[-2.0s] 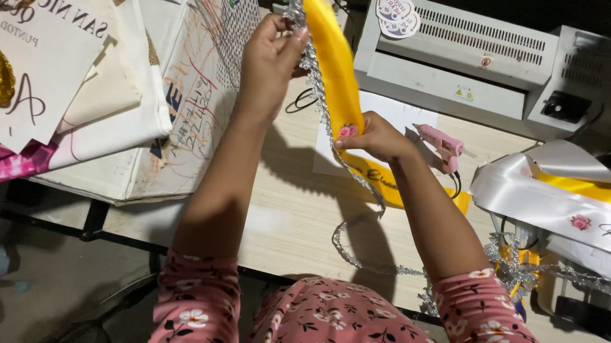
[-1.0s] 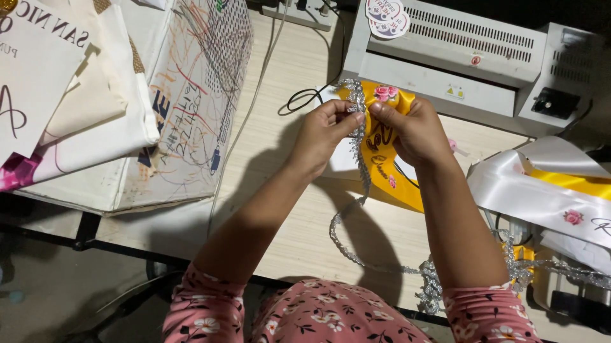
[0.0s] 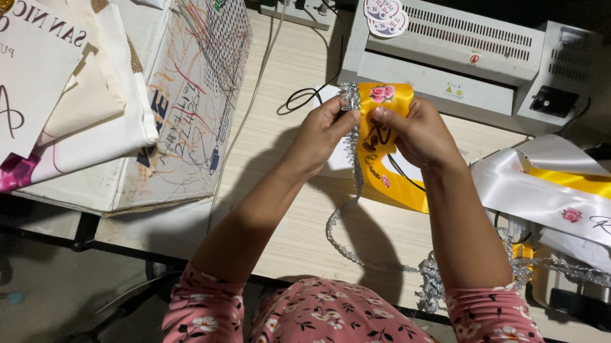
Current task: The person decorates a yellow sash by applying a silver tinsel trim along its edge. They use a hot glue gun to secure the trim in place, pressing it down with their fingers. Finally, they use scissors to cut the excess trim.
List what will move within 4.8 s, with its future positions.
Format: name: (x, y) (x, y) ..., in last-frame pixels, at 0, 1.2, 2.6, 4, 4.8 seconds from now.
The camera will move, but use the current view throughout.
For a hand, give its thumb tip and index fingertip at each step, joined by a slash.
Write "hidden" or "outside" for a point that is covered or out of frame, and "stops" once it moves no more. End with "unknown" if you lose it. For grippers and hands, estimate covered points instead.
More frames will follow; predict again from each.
yellow satin sash with lettering: (378, 141) (377, 144) (379, 142) (373, 160) (381, 119)
left hand: (361, 114)/(367, 113) (359, 117)/(361, 114) (362, 125)/(373, 117) (374, 131)/(375, 127) (364, 117)/(370, 112)
right hand: (380, 110)/(374, 106) (374, 115)/(370, 110) (382, 120)/(376, 114) (380, 127)/(390, 121) (385, 135)/(402, 141)

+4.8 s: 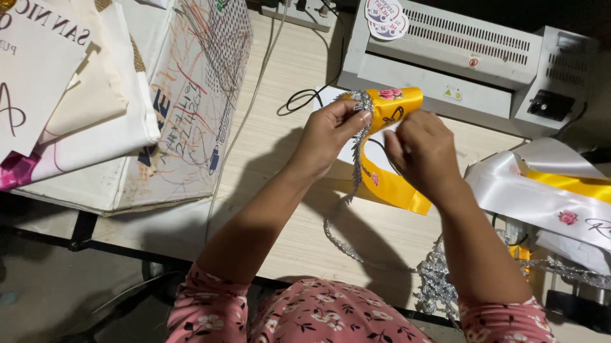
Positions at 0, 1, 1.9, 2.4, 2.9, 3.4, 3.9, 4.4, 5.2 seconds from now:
yellow satin sash with lettering: (384, 119) (389, 130) (327, 139) (335, 155) (354, 146) (385, 162) (351, 161) (330, 162) (333, 179)
silver tinsel trim: (357, 176) (361, 171) (332, 170) (340, 186) (350, 168) (387, 185) (367, 181) (357, 187) (361, 206)
left hand: (367, 117)/(373, 112) (365, 119)/(371, 115) (258, 103)/(259, 97) (278, 114)/(291, 108) (286, 138)/(297, 124) (277, 133)/(278, 122) (236, 126)/(236, 116) (222, 121)/(220, 113) (316, 193)/(319, 174)
right hand: (388, 135)/(405, 141) (447, 93)/(447, 100) (389, 198)/(384, 192) (347, 208)/(339, 207) (385, 161)/(364, 150) (515, 215)/(506, 198) (508, 207)/(498, 194) (468, 223)/(466, 235) (451, 209)/(457, 211)

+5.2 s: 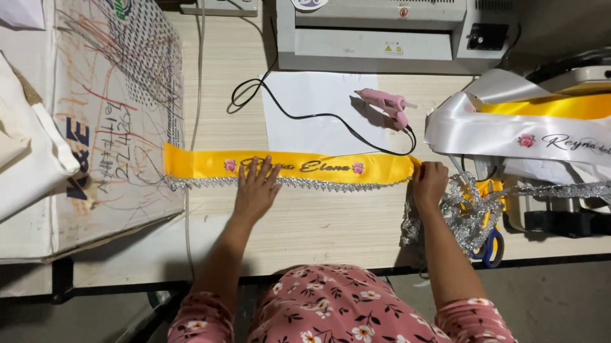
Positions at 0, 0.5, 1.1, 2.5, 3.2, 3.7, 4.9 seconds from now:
yellow satin sash with lettering: (294, 166) (296, 160) (295, 162) (296, 143) (297, 144) (292, 139) (292, 139)
silver tinsel trim: (329, 186) (333, 182) (342, 185) (334, 162) (334, 157) (333, 158) (320, 202)
pink hot glue gun: (385, 101) (385, 101) (382, 82) stops
left hand: (281, 185)/(279, 165) (281, 178)/(282, 157) (344, 167)/(342, 145) (284, 177)/(281, 160) (287, 178)/(284, 161) (308, 170)/(304, 161) (264, 174)/(244, 161)
right hand: (418, 165)/(424, 165) (411, 135)/(427, 121) (391, 95)/(396, 84) (418, 166)/(426, 159) (432, 150)/(432, 150) (414, 167)/(406, 159) (422, 139)/(436, 123)

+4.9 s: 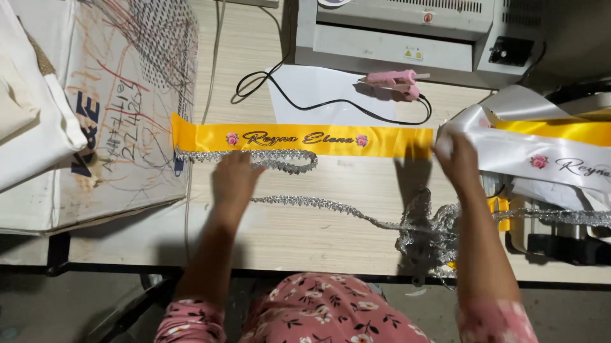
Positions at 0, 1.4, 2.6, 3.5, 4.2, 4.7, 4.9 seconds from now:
pink hot glue gun: (394, 81) (359, 129) (335, 139) (326, 135) stops
left hand: (265, 168)/(246, 153) (293, 144)/(286, 139) (287, 145)/(281, 145) stops
right hand: (431, 148)/(447, 133) (359, 140)/(355, 141) (334, 147)/(338, 148) (327, 145)/(335, 140) (328, 146)/(335, 141) (325, 147)/(332, 144) (330, 145)/(331, 142)

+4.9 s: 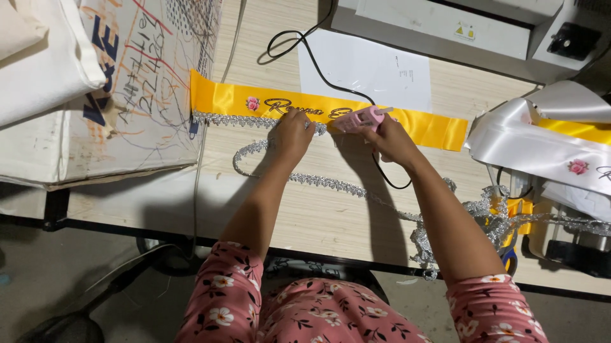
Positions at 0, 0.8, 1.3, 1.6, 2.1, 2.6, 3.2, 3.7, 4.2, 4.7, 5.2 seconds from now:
pink hot glue gun: (361, 119) (358, 119) (360, 120) (365, 121) (376, 124) (385, 126) (392, 131) (450, 99) (449, 76) (433, 73) (434, 73)
right hand: (362, 130)/(363, 127) (358, 130)/(364, 130) (360, 131)/(366, 130) (365, 131)/(372, 128) (377, 134)/(382, 134) (386, 135)/(391, 140) (392, 139)/(402, 129) (442, 114)/(442, 110) (443, 88)/(444, 85) (431, 95)/(430, 90) (426, 93)/(426, 85)

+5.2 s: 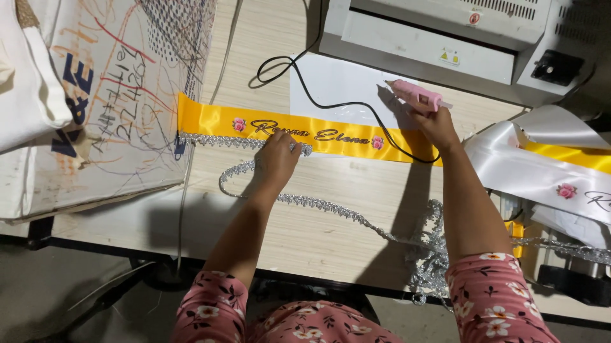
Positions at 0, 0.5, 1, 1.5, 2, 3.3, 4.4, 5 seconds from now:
pink hot glue gun: (417, 95) (416, 96) (420, 94) (409, 95) (396, 124) (405, 113) (414, 98) (409, 95)
right hand: (410, 115)/(411, 106) (408, 116)/(408, 103) (413, 112)/(415, 109) (415, 114)/(421, 105) (394, 141)/(392, 129) (408, 128)/(405, 130) (440, 101)/(435, 89) (378, 163)/(376, 151)

